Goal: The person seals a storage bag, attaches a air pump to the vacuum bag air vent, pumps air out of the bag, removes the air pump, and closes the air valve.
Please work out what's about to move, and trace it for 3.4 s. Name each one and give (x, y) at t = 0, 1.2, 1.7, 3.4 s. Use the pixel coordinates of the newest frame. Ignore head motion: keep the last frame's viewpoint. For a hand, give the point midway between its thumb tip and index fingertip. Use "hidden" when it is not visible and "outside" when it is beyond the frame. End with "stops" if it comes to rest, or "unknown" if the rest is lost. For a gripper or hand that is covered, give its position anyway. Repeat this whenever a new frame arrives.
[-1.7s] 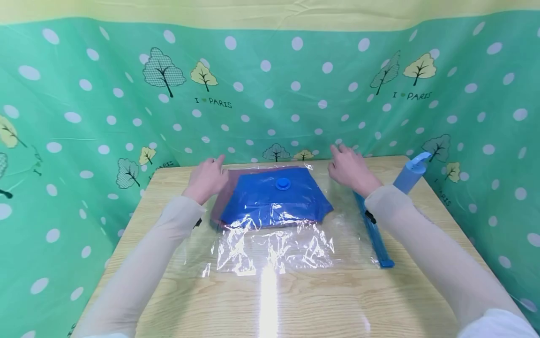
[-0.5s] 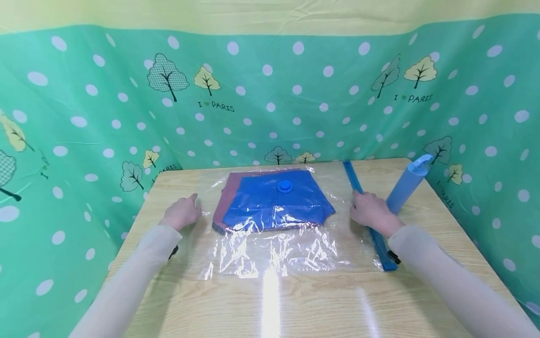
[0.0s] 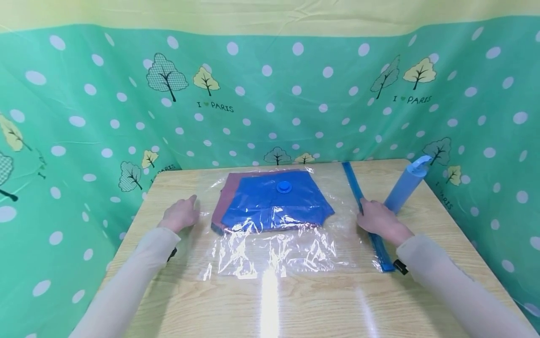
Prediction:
left hand: (190, 201) (184, 209) (182, 210) (166, 225)

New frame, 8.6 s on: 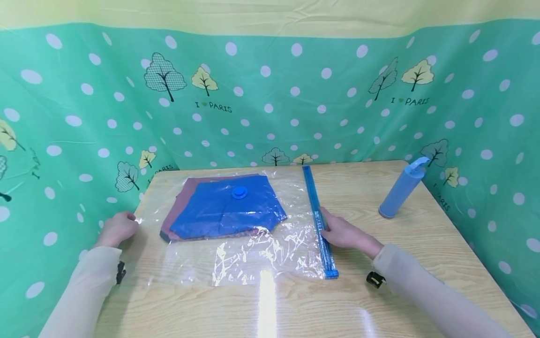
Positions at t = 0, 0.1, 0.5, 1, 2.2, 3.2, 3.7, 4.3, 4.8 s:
small blue zipper slider clip: (332, 274) (332, 274) (332, 273) (332, 270) (326, 255) (317, 242) (316, 241) (305, 220) (300, 213)
right hand: (318, 219) (319, 219) (319, 219) (319, 218) (310, 212) (302, 206) (302, 205) (308, 204) (297, 212)

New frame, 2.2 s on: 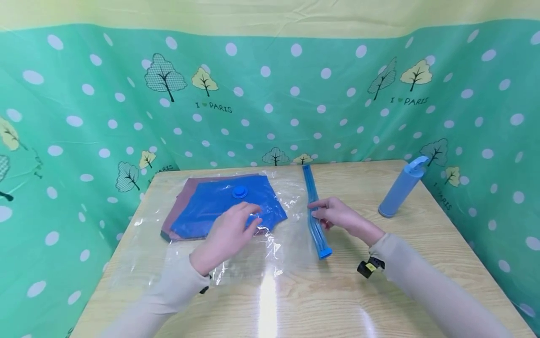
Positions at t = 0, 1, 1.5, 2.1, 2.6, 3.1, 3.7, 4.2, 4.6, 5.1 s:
small blue zipper slider clip: (326, 253) (317, 241) (316, 240) (305, 219) (299, 212) (300, 214) (301, 213) (302, 212) stops
left hand: (258, 219) (308, 252) (311, 247) (297, 226) (290, 221) (291, 222) (291, 221) (297, 216) stops
right hand: (310, 211) (302, 205) (302, 205) (307, 204) (297, 211) (295, 216) (296, 216) (295, 216) (293, 216) (300, 213)

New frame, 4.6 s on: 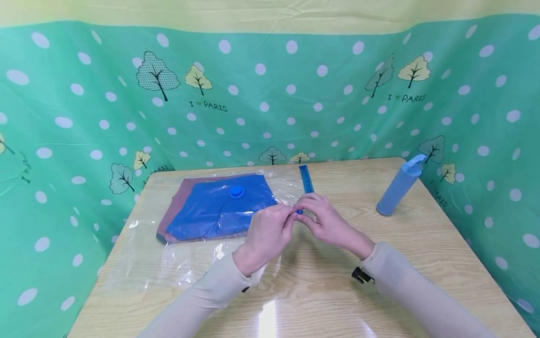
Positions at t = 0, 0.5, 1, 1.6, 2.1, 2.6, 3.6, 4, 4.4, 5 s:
small blue zipper slider clip: (300, 212) (303, 210) (301, 210) (302, 208) (304, 207) (305, 206) (307, 197) (308, 196) (310, 193) (310, 191)
left hand: (294, 216) (293, 219) (294, 221) (292, 220) (289, 218) (290, 220) (289, 217) (290, 217) (290, 217) (283, 210)
right hand: (291, 217) (297, 214) (295, 215) (296, 214) (299, 210) (300, 211) (303, 201) (303, 200) (304, 196) (306, 194)

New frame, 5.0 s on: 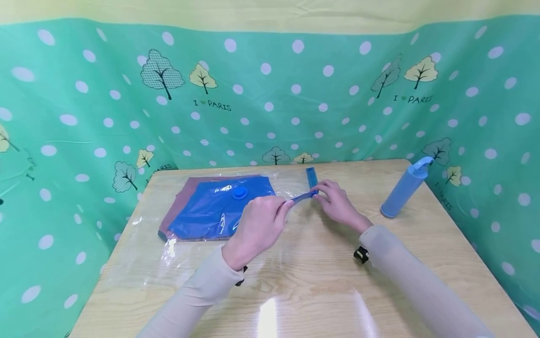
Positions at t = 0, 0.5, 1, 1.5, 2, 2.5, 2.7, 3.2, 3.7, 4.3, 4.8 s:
small blue zipper slider clip: (314, 192) (314, 191) (315, 187) (314, 181) stops
left hand: (287, 212) (286, 213) (289, 215) (286, 212) (288, 212) (285, 215) (285, 214) (278, 213) (276, 212) (272, 211) (269, 210)
right hand: (310, 195) (308, 194) (310, 190) (309, 184) (309, 185) (309, 183) stops

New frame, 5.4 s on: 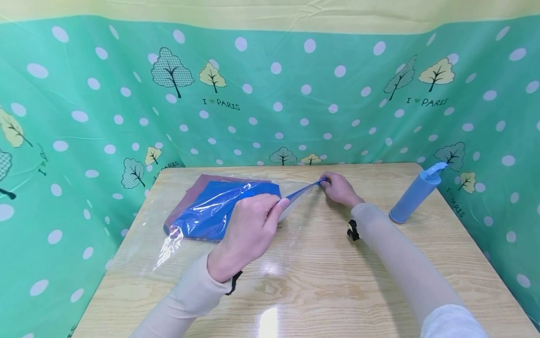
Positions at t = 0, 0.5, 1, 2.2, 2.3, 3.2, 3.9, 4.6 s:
left hand: (277, 214) (278, 213) (290, 213) (317, 225) (319, 225) (317, 243) (331, 246) (338, 267)
right hand: (320, 183) (320, 182) (320, 179) (322, 194) (322, 194) (325, 199) (327, 207) (328, 210)

